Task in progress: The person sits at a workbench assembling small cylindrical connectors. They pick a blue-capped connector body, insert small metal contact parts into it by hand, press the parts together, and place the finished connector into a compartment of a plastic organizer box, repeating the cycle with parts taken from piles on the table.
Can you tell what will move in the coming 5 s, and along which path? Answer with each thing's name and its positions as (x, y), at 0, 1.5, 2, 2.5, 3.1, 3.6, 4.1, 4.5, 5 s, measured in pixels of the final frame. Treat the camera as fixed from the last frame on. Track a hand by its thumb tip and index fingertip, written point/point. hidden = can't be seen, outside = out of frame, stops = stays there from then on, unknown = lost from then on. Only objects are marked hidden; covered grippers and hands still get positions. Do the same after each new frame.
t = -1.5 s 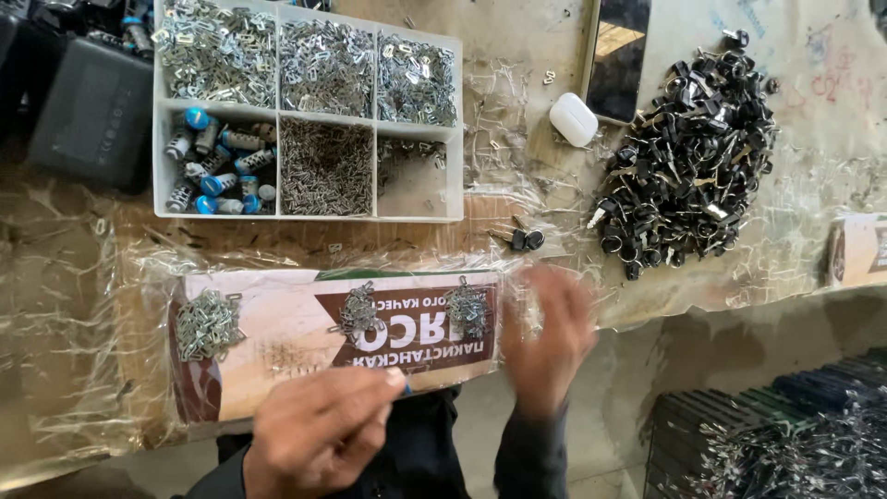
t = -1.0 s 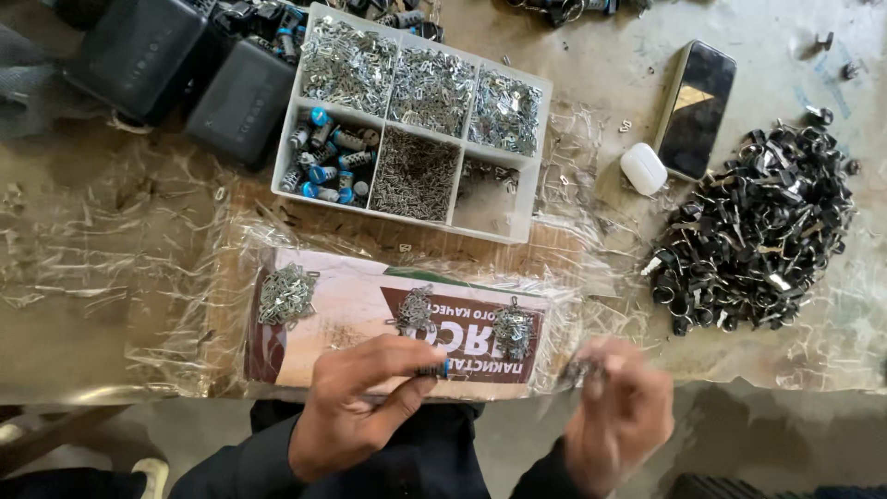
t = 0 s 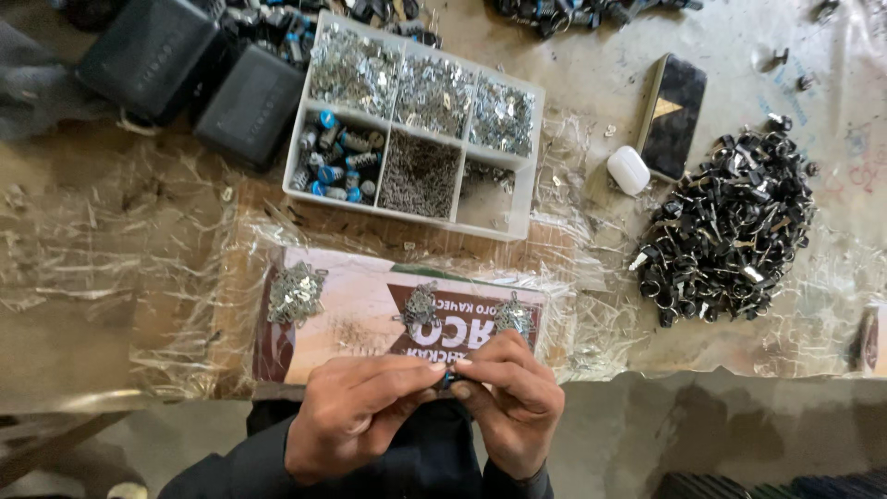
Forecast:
right hand: (452, 388)/(463, 368) (738, 134)/(767, 105) (762, 156)/(775, 133) (665, 284)/(668, 279) (552, 282)/(559, 274) (566, 341)/(575, 322) (474, 314)/(475, 294) (445, 177)/(454, 154) (435, 162)/(439, 165)

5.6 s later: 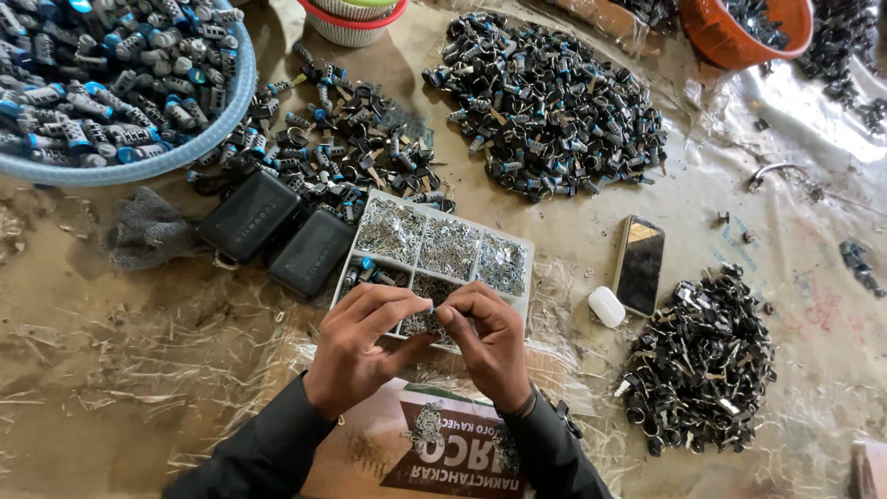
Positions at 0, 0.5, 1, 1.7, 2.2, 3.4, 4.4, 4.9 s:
right hand: (442, 311)/(444, 315) (442, 315)/(444, 315) (451, 314)/(451, 322) (451, 316)/(451, 322) (436, 324)/(441, 322) (449, 322)/(456, 315) (442, 300)/(443, 291) (445, 298)/(448, 292)

